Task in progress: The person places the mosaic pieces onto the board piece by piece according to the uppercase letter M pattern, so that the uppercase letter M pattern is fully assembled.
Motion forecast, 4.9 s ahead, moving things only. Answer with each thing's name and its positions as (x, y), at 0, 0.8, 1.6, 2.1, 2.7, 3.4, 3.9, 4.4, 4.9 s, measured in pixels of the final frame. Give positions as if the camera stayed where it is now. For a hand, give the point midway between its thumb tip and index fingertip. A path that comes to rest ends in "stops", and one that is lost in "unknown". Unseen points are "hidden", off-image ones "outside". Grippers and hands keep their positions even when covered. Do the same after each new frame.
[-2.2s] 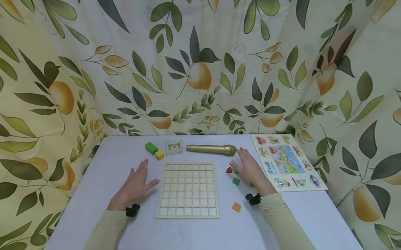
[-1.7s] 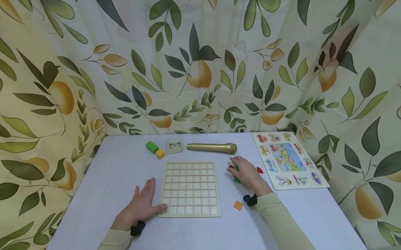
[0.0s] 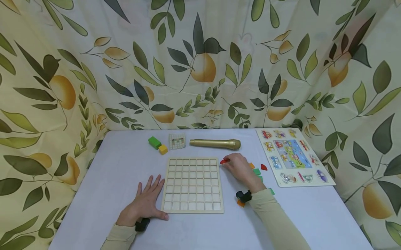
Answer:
red quarter-circle mosaic piece: (224, 162) (206, 164) (193, 169) (185, 172) (180, 174) stops
right hand: (230, 162) (212, 165) (199, 170) (191, 172) (187, 174) stops

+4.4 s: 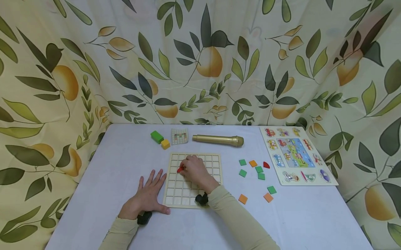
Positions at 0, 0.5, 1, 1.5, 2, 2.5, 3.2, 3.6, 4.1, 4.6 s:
green square mosaic piece: (242, 162) (242, 162) (242, 162) (242, 162) (242, 162) (242, 162) (242, 161) (240, 159) (241, 160) (233, 158)
right hand: (188, 170) (188, 170) (212, 161) (237, 160) (249, 161) (250, 162) (250, 160) (247, 160) (247, 160) (240, 158)

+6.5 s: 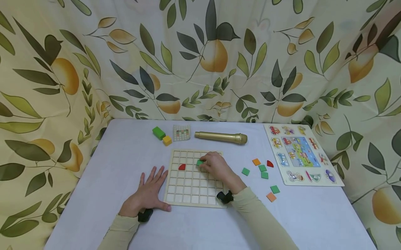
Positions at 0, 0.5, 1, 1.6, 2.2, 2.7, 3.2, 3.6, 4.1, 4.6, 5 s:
green square mosaic piece: (200, 163) (194, 165) (190, 166) stops
right hand: (207, 163) (200, 165) (196, 166) (196, 167) (196, 167) (199, 164) (210, 160) (222, 158) (247, 157) (260, 160) (263, 162)

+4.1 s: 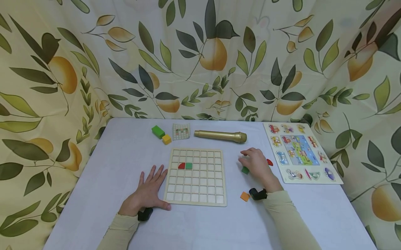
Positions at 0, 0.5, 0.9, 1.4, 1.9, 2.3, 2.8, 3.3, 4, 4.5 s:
orange square mosaic piece: (256, 160) (256, 160) (255, 160) (254, 160) (254, 159) (252, 157) (249, 156) (244, 155) (231, 155) (218, 158)
right hand: (246, 156) (259, 159) (263, 161) (262, 161) (261, 160) (259, 157) (255, 156) (250, 156) (238, 156) (225, 158)

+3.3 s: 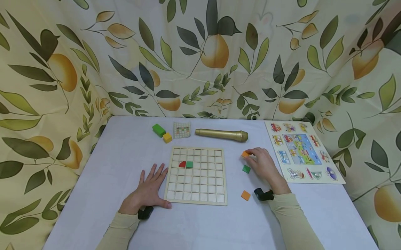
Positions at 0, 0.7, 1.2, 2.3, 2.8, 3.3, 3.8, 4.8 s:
orange square mosaic piece: (246, 154) (232, 154) (219, 156) (198, 164) stops
right hand: (252, 155) (239, 155) (226, 157) (205, 164) (203, 165) (206, 163) (231, 156) (264, 159)

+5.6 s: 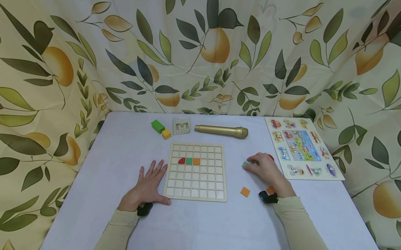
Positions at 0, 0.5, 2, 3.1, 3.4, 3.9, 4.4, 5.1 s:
green square mosaic piece: (246, 165) (245, 165) (211, 162) (204, 161) stops
right hand: (252, 164) (250, 165) (216, 162) (209, 162) (214, 161) (231, 156) (257, 152) (274, 154)

